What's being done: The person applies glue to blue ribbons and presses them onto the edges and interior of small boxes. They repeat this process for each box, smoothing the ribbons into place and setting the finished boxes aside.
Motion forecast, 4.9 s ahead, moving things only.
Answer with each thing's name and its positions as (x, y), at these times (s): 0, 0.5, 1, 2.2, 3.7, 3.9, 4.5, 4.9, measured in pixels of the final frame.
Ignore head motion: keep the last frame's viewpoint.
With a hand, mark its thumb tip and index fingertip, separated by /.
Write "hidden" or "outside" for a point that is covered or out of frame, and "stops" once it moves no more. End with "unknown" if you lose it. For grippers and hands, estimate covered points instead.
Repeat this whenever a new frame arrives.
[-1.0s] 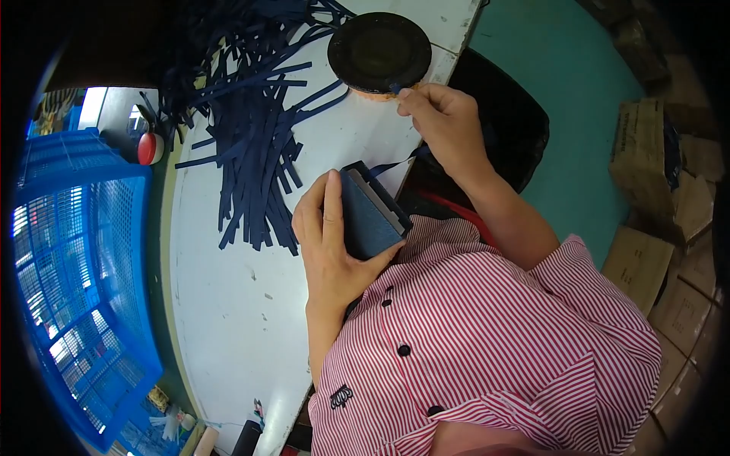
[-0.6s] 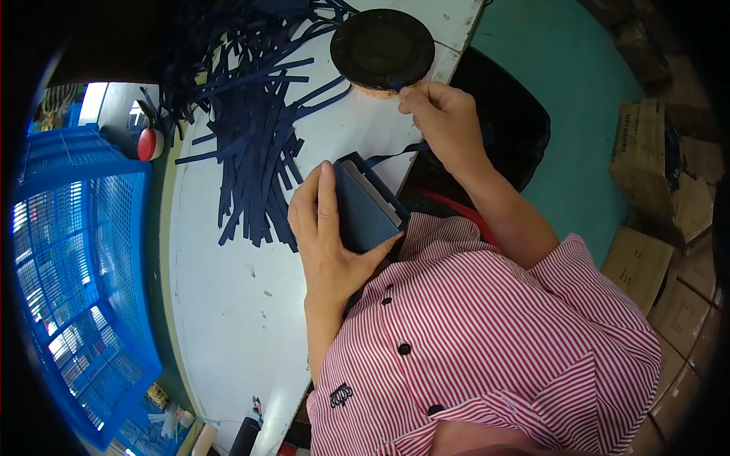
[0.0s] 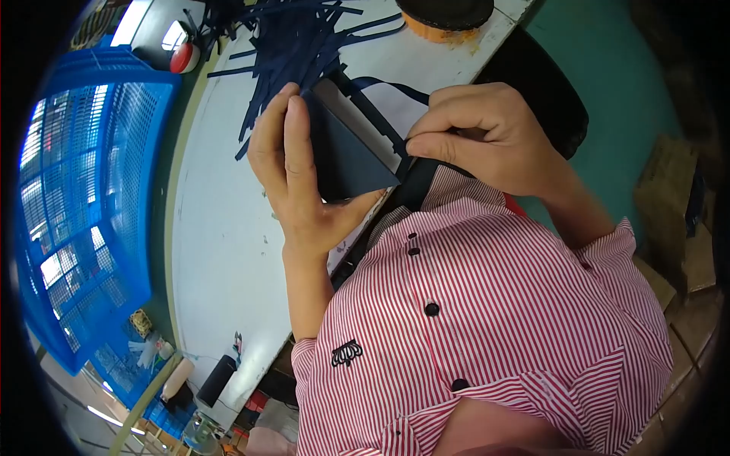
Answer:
small dark blue box: (351, 139) (353, 160) (357, 165) (309, 181) (318, 213) (317, 204) (328, 181) (325, 205)
navy ribbon strip: (401, 88) (400, 99) (399, 102) (339, 110) (298, 237) (303, 222) (313, 192) (303, 219)
left hand: (387, 169)/(295, 95) (389, 185)/(291, 120) (394, 191)/(326, 142) (345, 179)/(257, 165) (358, 258)/(289, 173) (359, 245)/(287, 161) (363, 237)/(305, 132) (359, 270)/(308, 153)
right hand: (418, 147)/(416, 138) (406, 163)/(410, 153) (404, 160)/(418, 152) (340, 200)/(338, 166) (329, 64)/(322, 67) (325, 66)/(320, 68) (286, 90)/(279, 79) (281, 104)/(289, 111)

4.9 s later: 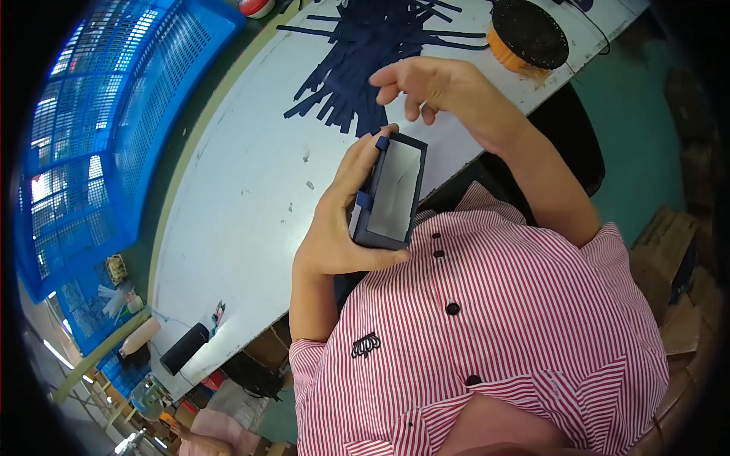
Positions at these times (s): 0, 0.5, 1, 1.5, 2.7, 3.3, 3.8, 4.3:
small dark blue box: (390, 192) (403, 204) (388, 197) (329, 176) (302, 178) (331, 193) (421, 198) (468, 179)
navy ribbon strip: (363, 199) (391, 216) (374, 207) (291, 186) (246, 164) (287, 189) (386, 197) (445, 192)
navy ribbon strip: hidden hidden (354, 111) (384, 145) (384, 147) (455, 32) (535, 93) (567, 86)
left hand: (403, 265)/(387, 135) (412, 262)/(389, 147) (405, 259)/(379, 140) (360, 249)/(322, 137) (274, 244)/(312, 110) (338, 258)/(332, 149) (431, 274)/(415, 152) (477, 242)/(461, 120)
right hand: (389, 78)/(376, 89) (354, 128)/(382, 137) (359, 130)/(362, 128) (375, 140)/(381, 132) (391, 161)/(402, 166) (465, 54)/(433, 60) (548, 103)/(523, 91) (575, 95)/(561, 101)

